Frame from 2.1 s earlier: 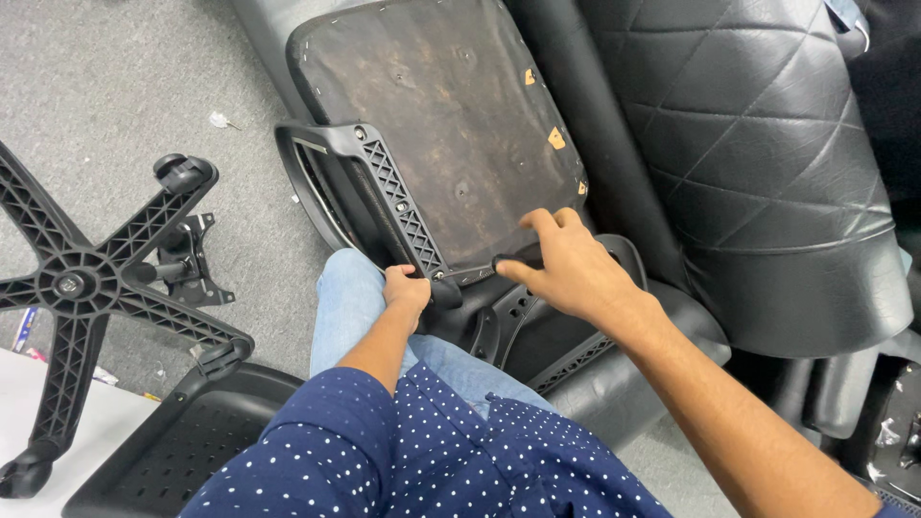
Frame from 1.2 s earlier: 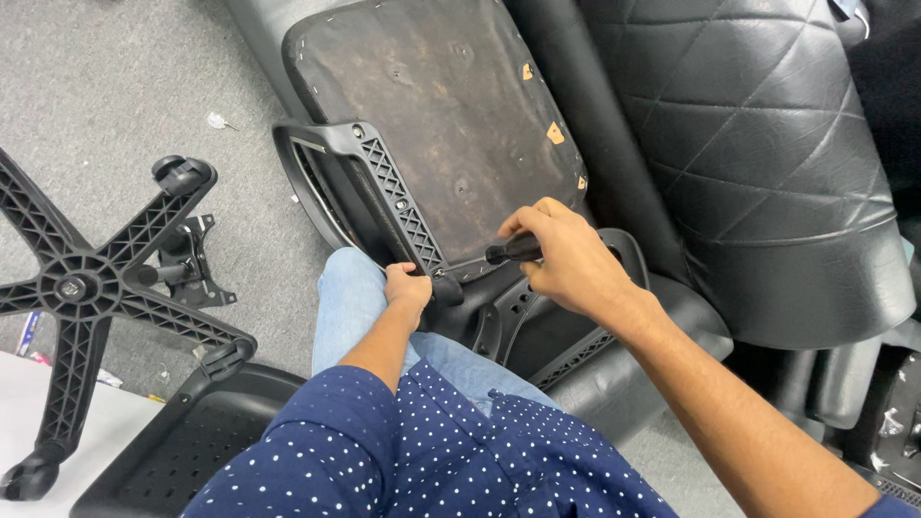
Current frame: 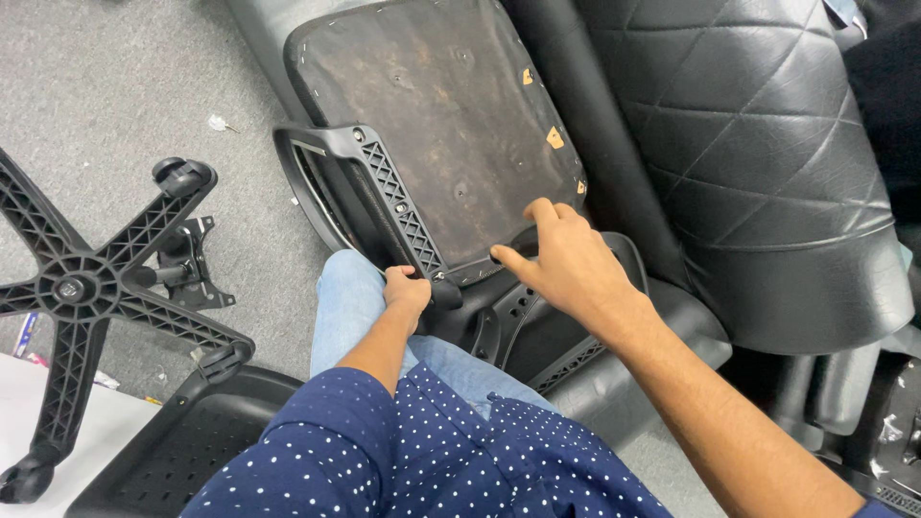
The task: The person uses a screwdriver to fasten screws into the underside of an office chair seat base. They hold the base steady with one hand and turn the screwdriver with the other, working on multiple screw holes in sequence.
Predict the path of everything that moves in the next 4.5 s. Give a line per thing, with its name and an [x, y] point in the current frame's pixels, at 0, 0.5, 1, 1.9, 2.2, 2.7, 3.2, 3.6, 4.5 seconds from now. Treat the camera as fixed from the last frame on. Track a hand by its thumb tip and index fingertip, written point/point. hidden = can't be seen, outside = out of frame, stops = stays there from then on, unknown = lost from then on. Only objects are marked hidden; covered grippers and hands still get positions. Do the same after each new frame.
black-handled screwdriver: [499, 256] [500, 256] [498, 260] [500, 257] [498, 252] [496, 255] [500, 258] [495, 254] [475, 246]
left hand: [423, 285]/[409, 270] [423, 285]/[411, 270] [426, 286]/[411, 271] [425, 286]/[410, 271] [424, 284]/[411, 270] [424, 285]/[411, 271] [427, 282]/[412, 270] [425, 281]/[411, 269] [435, 281]/[431, 269]
right hand: [501, 252]/[532, 225] [503, 270]/[514, 230] [509, 272]/[501, 242] [508, 268]/[512, 243] [498, 260]/[514, 227] [499, 265]/[499, 231] [514, 274]/[508, 245] [503, 256]/[520, 233] [486, 249]/[482, 212]

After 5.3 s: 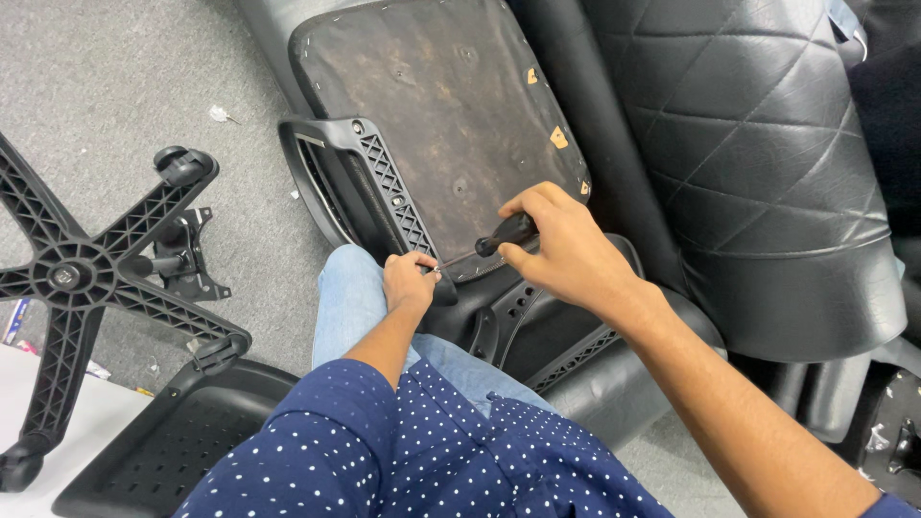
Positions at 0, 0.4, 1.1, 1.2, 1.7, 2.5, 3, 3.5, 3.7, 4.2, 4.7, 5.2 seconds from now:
black-handled screwdriver: [491, 243] [489, 245] [487, 243] [487, 244] [487, 238] [477, 240] [490, 240] [474, 242] [479, 246] [470, 256] [488, 249] [505, 187]
black chair seat with attached armrest: [437, 135] [437, 134] [438, 134] [439, 134] [437, 133] [436, 135] [438, 134] [434, 135] [435, 134] [437, 133] [444, 129] [478, 132]
small metal screw: [436, 270] [435, 268] [434, 268] [434, 269] [433, 269] [432, 267] [434, 268] [433, 270] [432, 270] [431, 271] [428, 263] [395, 226]
left hand: [438, 277]/[432, 265] [437, 275]/[431, 265] [437, 276]/[430, 266] [437, 277]/[430, 267] [437, 278]/[431, 266] [438, 276]/[430, 266] [439, 276]/[431, 266] [439, 279]/[433, 267] [440, 280]/[435, 267] [438, 281]/[434, 267] [429, 267]/[424, 264] [402, 231]/[396, 222]
right hand: [499, 246]/[501, 212] [497, 250]/[493, 233] [496, 231]/[521, 213] [492, 234]/[512, 213] [499, 248]/[503, 211] [479, 237]/[506, 207] [490, 228]/[510, 208] [484, 252]/[479, 224] [486, 253]/[490, 216] [475, 266]/[478, 239] [500, 253]/[512, 223] [538, 160]/[540, 160]

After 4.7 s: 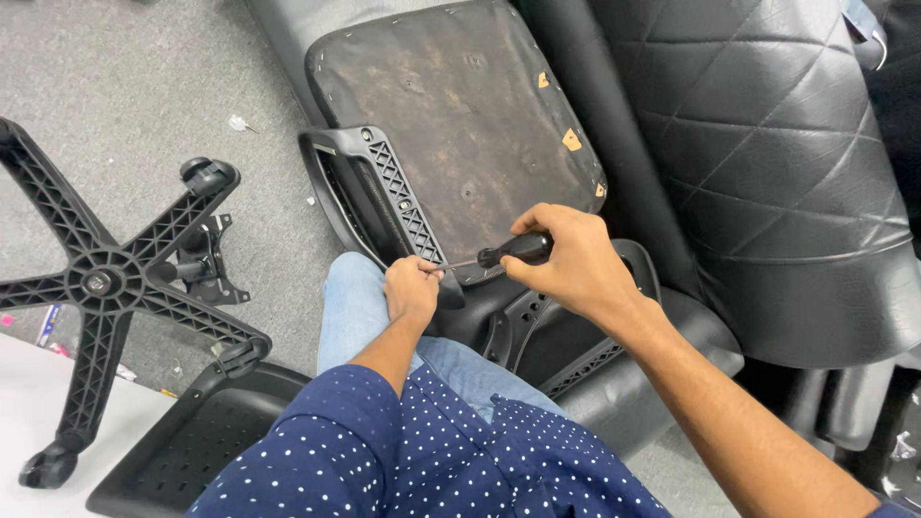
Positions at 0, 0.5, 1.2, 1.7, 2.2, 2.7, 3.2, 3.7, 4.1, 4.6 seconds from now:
black-handled screwdriver: [494, 256] [511, 195] [461, 157] [448, 151] [436, 150] [436, 147] [432, 143] [420, 141] [417, 141] [448, 147]
black chair seat with attached armrest: [450, 140] [484, 142] [484, 149] [466, 148] [462, 146] [464, 149] [464, 147] [458, 145] [456, 149] [459, 133]
small metal screw: [437, 269] [406, 233] hidden hidden hidden hidden hidden hidden hidden hidden
left hand: [439, 273]/[434, 270] [412, 238]/[407, 229] [399, 197]/[406, 208] [404, 201]/[397, 210] [389, 199]/[372, 215] [378, 203]/[388, 218] [377, 200]/[388, 220] [366, 194]/[374, 210] [362, 194]/[366, 213] [390, 190]/[395, 215]
right hand: [506, 260]/[518, 230] [543, 169]/[546, 168] [473, 153]/[498, 142] [451, 145]/[476, 141] [440, 144]/[463, 142] [439, 140]/[464, 139] [434, 136]/[458, 135] [422, 136]/[448, 127] [423, 138]/[444, 125] [456, 149]/[475, 130]

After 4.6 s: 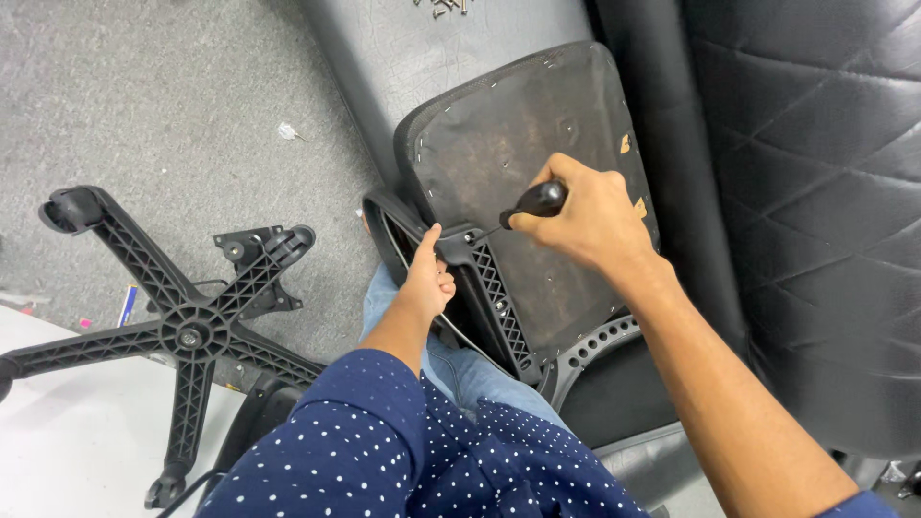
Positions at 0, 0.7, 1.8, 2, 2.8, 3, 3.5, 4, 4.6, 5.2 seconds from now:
black-handled screwdriver: [514, 216] [562, 274] [573, 288] [569, 291] [562, 291] [558, 287] [559, 288] [558, 290] [536, 276] [558, 291]
black chair seat with attached armrest: [525, 201] [524, 205] [516, 196] [514, 194] [512, 195] [511, 194] [508, 195] [507, 191] [506, 196] [514, 198]
left hand: [439, 225]/[441, 250] [441, 238]/[439, 261] [427, 217]/[429, 256] [427, 220]/[432, 254] [423, 224]/[431, 255] [423, 223]/[429, 254] [421, 226]/[428, 250] [420, 223]/[428, 246] [420, 226]/[428, 250] [448, 242]/[432, 259]
right hand: [522, 221]/[543, 201] [578, 288]/[598, 262] [587, 299]/[602, 276] [581, 297]/[595, 275] [573, 301]/[585, 278] [570, 295]/[591, 271] [573, 308]/[580, 283] [571, 316]/[566, 278] [541, 282]/[561, 273] [580, 304]/[580, 285]

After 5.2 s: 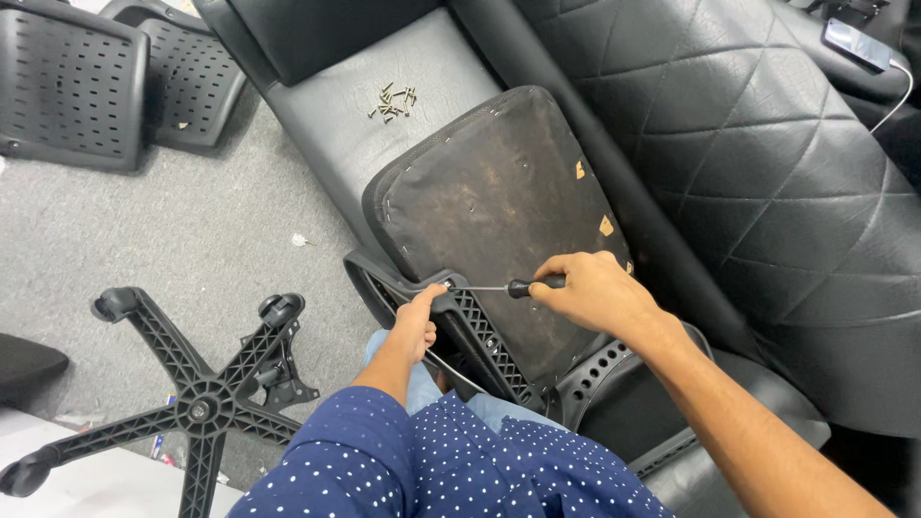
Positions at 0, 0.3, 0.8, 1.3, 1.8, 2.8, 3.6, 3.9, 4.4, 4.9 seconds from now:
left hand: [442, 285]/[433, 304] [456, 292]/[432, 309] [455, 289]/[435, 308] [425, 275]/[435, 301] stops
right hand: [538, 291]/[543, 281] [529, 291]/[536, 279] [523, 282]/[551, 267] [519, 291]/[528, 266] [524, 288]/[546, 287] [519, 290]/[542, 282] [518, 288]/[542, 284] [520, 289]/[546, 286] [535, 298]/[535, 271] [526, 284]/[543, 271]

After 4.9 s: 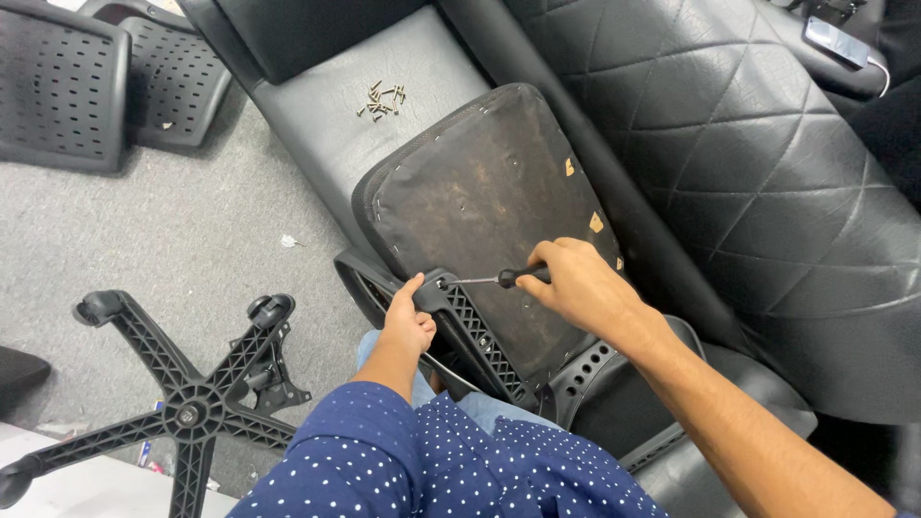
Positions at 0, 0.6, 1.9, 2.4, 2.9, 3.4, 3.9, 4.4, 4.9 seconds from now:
right hand: [520, 282]/[537, 268] [521, 274]/[551, 260] [521, 261]/[554, 252] [518, 289]/[520, 258] [520, 290]/[524, 259] [522, 280]/[534, 255] [521, 265]/[542, 251] [531, 256]/[557, 252] [518, 272]/[549, 258]

